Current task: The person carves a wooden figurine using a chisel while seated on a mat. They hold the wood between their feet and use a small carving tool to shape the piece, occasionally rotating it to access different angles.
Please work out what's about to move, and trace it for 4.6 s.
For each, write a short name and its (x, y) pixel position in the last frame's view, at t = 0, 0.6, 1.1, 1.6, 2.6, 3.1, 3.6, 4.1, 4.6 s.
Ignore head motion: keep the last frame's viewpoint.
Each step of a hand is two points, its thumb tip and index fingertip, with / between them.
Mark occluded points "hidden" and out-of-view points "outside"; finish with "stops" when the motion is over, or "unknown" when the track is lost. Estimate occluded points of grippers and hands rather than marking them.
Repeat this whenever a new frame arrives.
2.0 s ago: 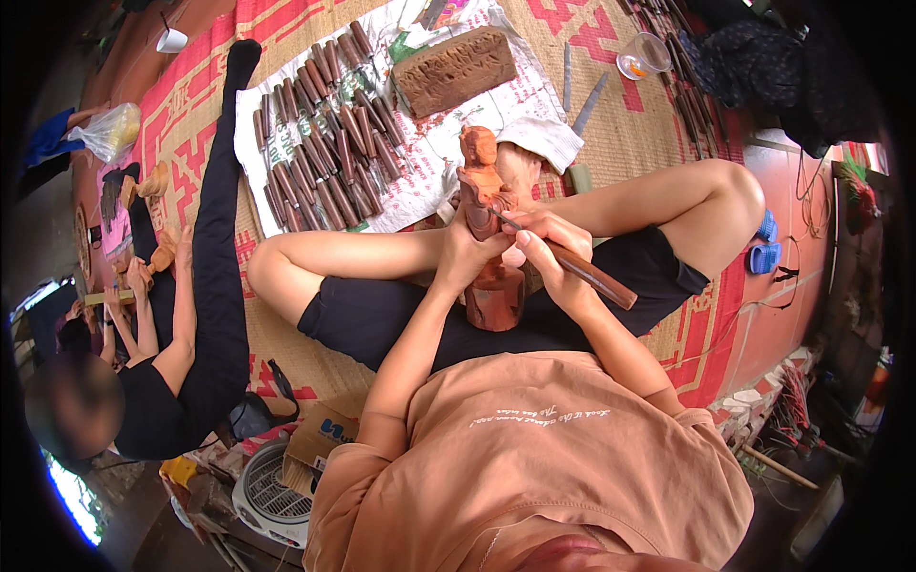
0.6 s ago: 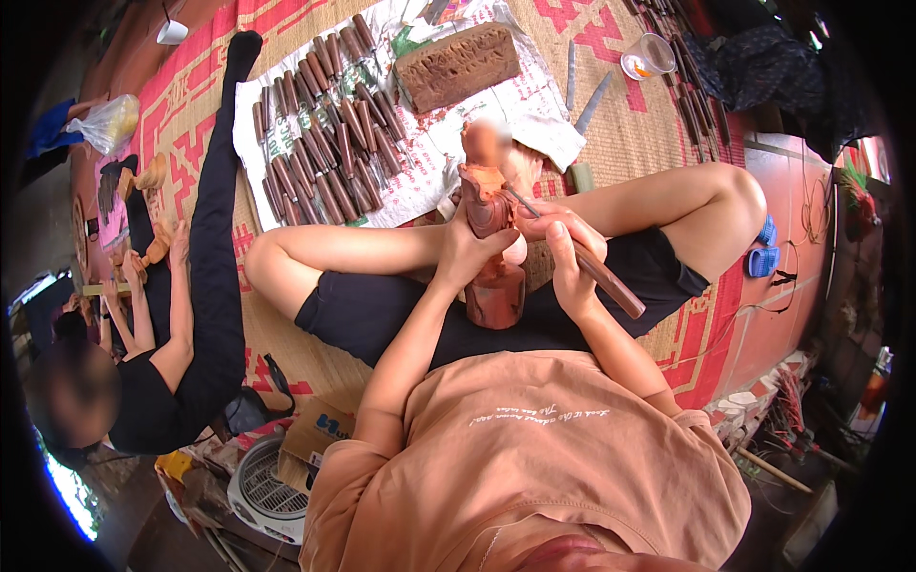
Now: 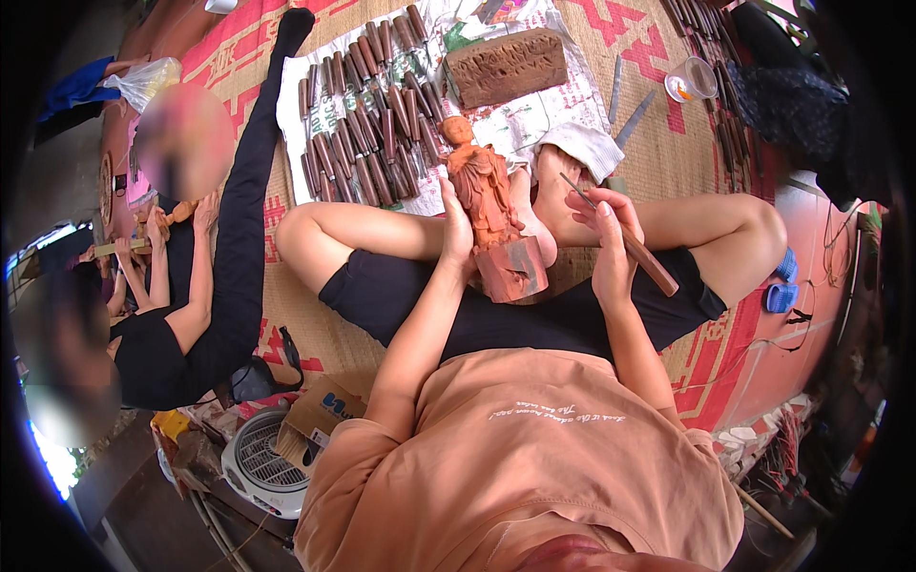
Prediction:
wooden-handled chisel: (624, 237) (613, 224) (608, 218) (614, 224) (583, 163) (569, 185) (560, 186) (550, 163) (554, 148)
small white cloth: (584, 146) (584, 146) (584, 146) (584, 146) (565, 137) (573, 141) (564, 144) (557, 142) (560, 136)
left hand: (435, 179)/(500, 181) (483, 180)/(510, 167) (509, 192)/(514, 173) (524, 216)/(512, 181) (468, 187)/(500, 186) (474, 189)/(503, 190) stops
right hand: (604, 204)/(588, 196) (590, 196)/(583, 204) (587, 195)/(581, 194) (585, 200)/(583, 201) (577, 150)/(587, 147) (575, 175)/(576, 170) (577, 172)/(579, 165) (563, 160)/(577, 150) (559, 147)/(577, 139)

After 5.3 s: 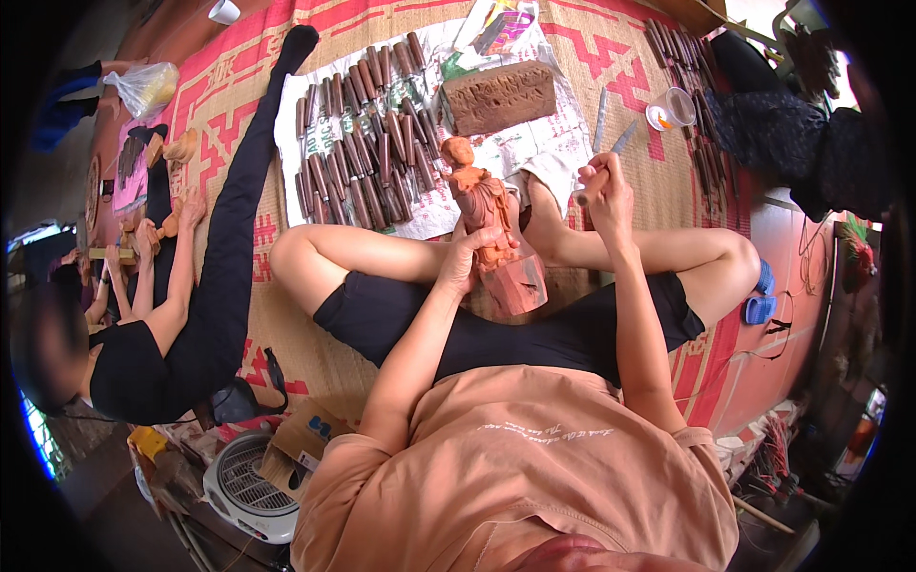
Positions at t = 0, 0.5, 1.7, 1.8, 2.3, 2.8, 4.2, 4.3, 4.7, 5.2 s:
carved wooden figurine: (492, 225) (502, 228) (506, 228) (506, 228) (518, 234) (505, 246) stops
wooden-handled chisel: (588, 197) (614, 231) (612, 221) (611, 221) (620, 226) (593, 225) (588, 235) (588, 235) (586, 230) (592, 226)
left hand: (497, 229)/(498, 205) (523, 246)/(502, 197) (528, 236)/(498, 200) (528, 236)/(498, 201) (538, 260)/(503, 212) (528, 265)/(495, 220) stops
right hand: (580, 169)/(591, 166) (587, 215)/(586, 205) (579, 205)/(583, 207) (579, 205)/(582, 208) (579, 212)/(587, 217) (544, 220)/(555, 222) (539, 229)/(553, 233) (538, 229)/(553, 234) (543, 222)/(554, 228) (546, 224)/(563, 225)

